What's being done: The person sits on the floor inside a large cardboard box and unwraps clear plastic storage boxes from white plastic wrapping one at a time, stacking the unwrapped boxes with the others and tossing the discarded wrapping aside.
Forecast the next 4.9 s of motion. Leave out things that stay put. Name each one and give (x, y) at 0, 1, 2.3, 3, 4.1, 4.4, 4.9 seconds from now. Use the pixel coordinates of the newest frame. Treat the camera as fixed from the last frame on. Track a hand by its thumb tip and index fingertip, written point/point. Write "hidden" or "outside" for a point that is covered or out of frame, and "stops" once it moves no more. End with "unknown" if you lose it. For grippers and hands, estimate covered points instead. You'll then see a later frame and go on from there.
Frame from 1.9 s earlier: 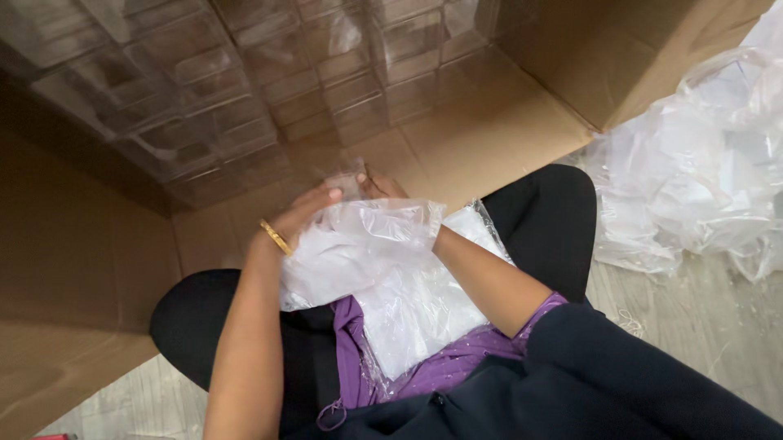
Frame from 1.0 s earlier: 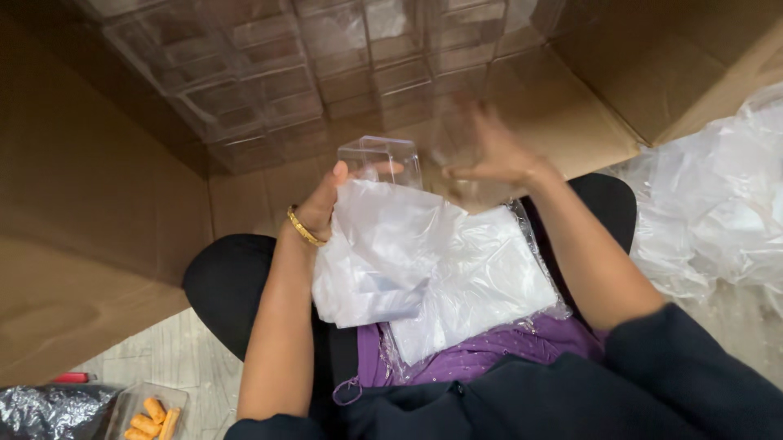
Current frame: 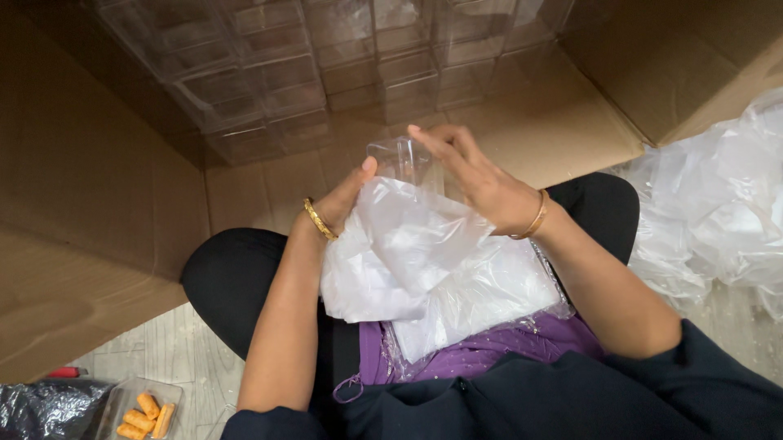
bunch of white plastic wrapping: (391, 248) (393, 238) (397, 223) (364, 243) (391, 227) (385, 238) (390, 240)
clear plastic box: (404, 165) (413, 118) hidden hidden hidden hidden hidden
translucent plastic bag: hidden hidden (456, 184) (439, 247) hidden hidden hidden
translucent plastic bag: hidden hidden hidden hidden hidden (401, 226) (411, 213)
left hand: (369, 162)/(401, 175) (408, 183)/(408, 168) (396, 150)/(401, 146) (413, 177)/(414, 170) (371, 161)/(380, 155) (384, 166)/(384, 158) (397, 169)/(401, 167)
right hand: (430, 216)/(414, 128) (395, 138)/(450, 74) (455, 137)/(445, 132) (440, 206)/(414, 217) (492, 193)/(502, 159) (399, 188)/(402, 181) (423, 158)/(416, 153)

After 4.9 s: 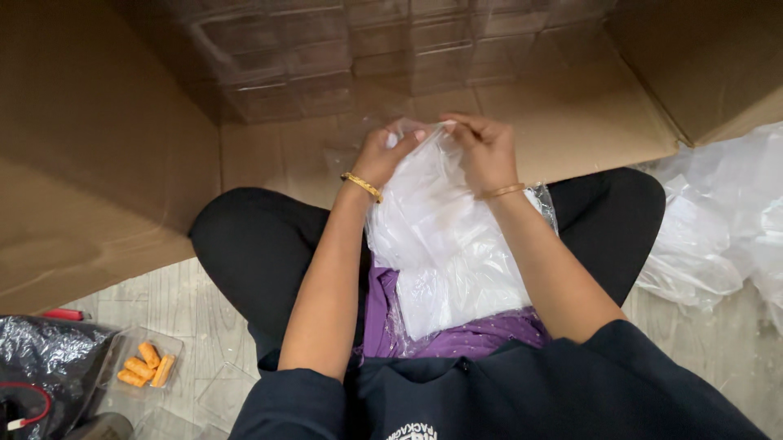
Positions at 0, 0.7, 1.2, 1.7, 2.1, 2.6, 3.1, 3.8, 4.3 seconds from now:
bunch of white plastic wrapping: (404, 214) (414, 144) (400, 173) (399, 164) (405, 186) (408, 209) (420, 205) (427, 198) (413, 189)
translucent plastic bag: (434, 183) (442, 108) (423, 136) (434, 133) (440, 145) (453, 168) (584, 202) (729, 205) (729, 205)
left hand: (420, 137)/(424, 135) (420, 52)/(413, 44) (394, 97)/(390, 77) (410, 100)/(406, 98) (404, 108)/(412, 92) (416, 130)/(420, 122) (442, 132)/(436, 119) (417, 105)/(432, 111) (430, 123)/(428, 121)
right hand: (451, 127)/(444, 120) (485, 53)/(466, 8) (463, 115)/(449, 70) (477, 101)/(468, 62) (489, 125)/(475, 97) (481, 120)/(471, 126) (659, 172)/(642, 172) (524, 164)/(548, 113) (462, 137)/(459, 131)

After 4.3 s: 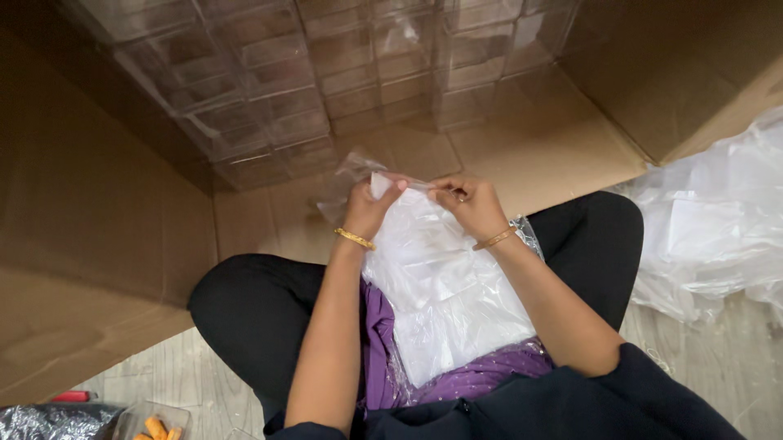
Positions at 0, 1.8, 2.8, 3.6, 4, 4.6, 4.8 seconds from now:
bunch of white plastic wrapping: (398, 244) hidden (364, 249) (367, 248) (372, 244) (365, 251) (369, 252)
translucent plastic bag: (428, 226) (330, 20) (575, 247) outside outside outside outside
pile of white plastic wrapping: (712, 220) (712, 220) (712, 220) (712, 220) outside outside outside
right hand: (435, 194)/(433, 188) outside (640, 212)/(617, 207) (686, 210)/(756, 187) (730, 160)/outside (661, 247)/(744, 236) (665, 232)/(754, 227)

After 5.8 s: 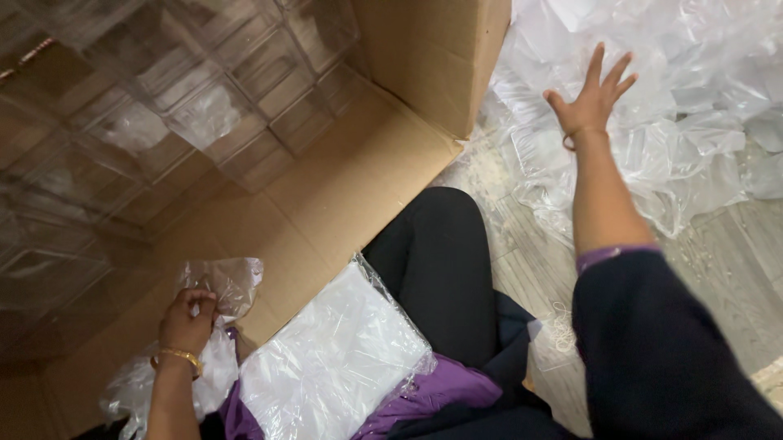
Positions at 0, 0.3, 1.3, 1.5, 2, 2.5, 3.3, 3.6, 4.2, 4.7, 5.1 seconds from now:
bunch of white plastic wrapping: (206, 361) (205, 356) (211, 338) (216, 333) (217, 338) (166, 360) outside outside outside outside outside
pile of white plastic wrapping: (642, 104) (635, 107) (661, 112) (644, 102) (610, 77) (592, 71) (470, 163) stops
left hand: (213, 294)/(212, 294) (212, 292)/(211, 293) (208, 286)/(203, 287) (212, 281)/(205, 284) (216, 276)/(209, 277) (210, 282)/(203, 279) outside outside outside outside (10, 390)/outside
right hand: (540, 93)/(605, 36) (501, 173)/(557, 138) (730, 156)/(765, 164) (706, 121)/(718, 120) (651, 46)/(672, 56) (486, 141)/(530, 107) (211, 195)/(181, 137) outside outside outside (138, 280)/(98, 217)

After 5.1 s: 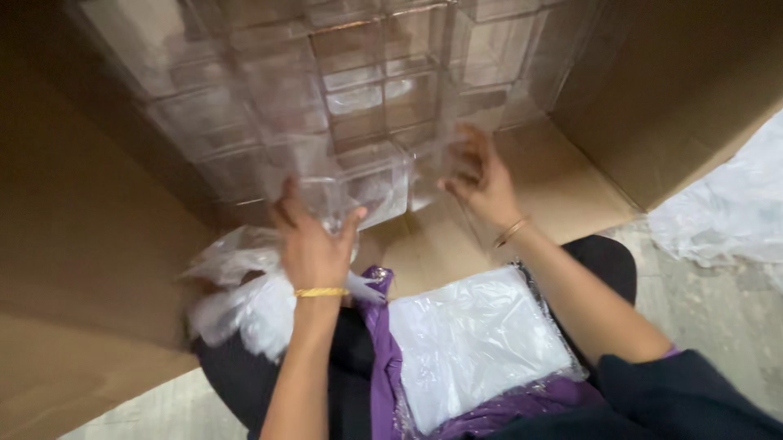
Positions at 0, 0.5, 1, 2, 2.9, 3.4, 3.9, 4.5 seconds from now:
bunch of white plastic wrapping: (251, 299) (286, 288) (297, 291) (287, 293) (314, 279) (365, 299) (373, 299) (378, 292)
clear plastic box: (312, 196) (335, 208) (318, 210) stops
clear plastic box: (434, 171) (429, 177) (393, 191) (415, 171) (409, 173) (408, 237) (404, 235) (399, 226)
clear plastic box: (373, 181) (431, 207) hidden hidden (430, 228) stops
left hand: (363, 210)/(284, 176) (375, 232)/(326, 196) (309, 221)/(284, 205) (316, 219)/(291, 195) (392, 267)/(385, 257) (364, 207)/(408, 223) (379, 213)/(408, 223) (364, 209)/(407, 220)
right hand: (444, 182)/(463, 123) (441, 181)/(453, 145) (402, 203)/(414, 165) (420, 164)/(407, 136) (422, 189)/(395, 153) (432, 221)/(411, 187) (419, 286)/(414, 207) (455, 239)/(452, 205)

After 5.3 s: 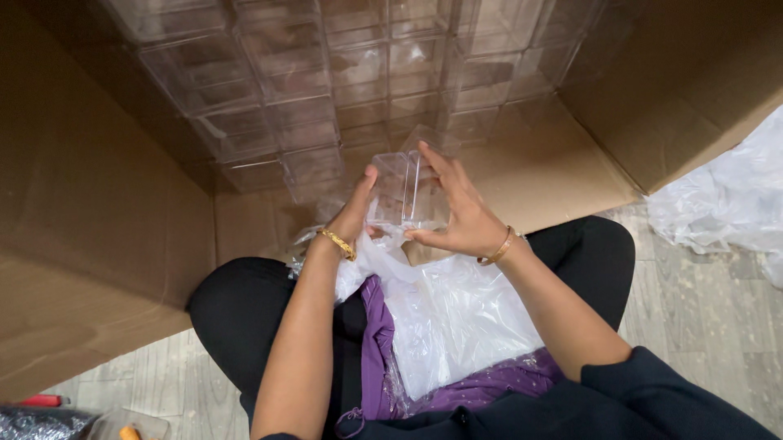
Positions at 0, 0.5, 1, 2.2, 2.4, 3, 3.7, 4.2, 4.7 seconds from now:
bunch of white plastic wrapping: (369, 259) (370, 262) (371, 263) (370, 261) (372, 262) (366, 252) (367, 252) (361, 242) (358, 243)
clear plastic box: (401, 189) (402, 193) (407, 198) (409, 225) (411, 225) (395, 200) (395, 201) (391, 190) (425, 152)
clear plastic box: (425, 147) (425, 147) (425, 147) (425, 147) (425, 147) (425, 147) (400, 135) (409, 131) (409, 131)
left hand: (371, 167)/(404, 185) (372, 170)/(403, 188) (379, 175)/(397, 185) (416, 217)/(424, 191) (413, 206)/(421, 190) (372, 170)/(376, 164) (376, 173)/(378, 171) (360, 161)/(360, 161) (382, 201)/(370, 190)
right hand: (408, 240)/(424, 147) (408, 246)/(416, 154) (408, 242)/(414, 156) (423, 223)/(415, 184) (422, 208)/(416, 196) (427, 195)/(436, 166) (433, 141)/(425, 121) (409, 185)/(400, 145) (446, 155)/(438, 121)

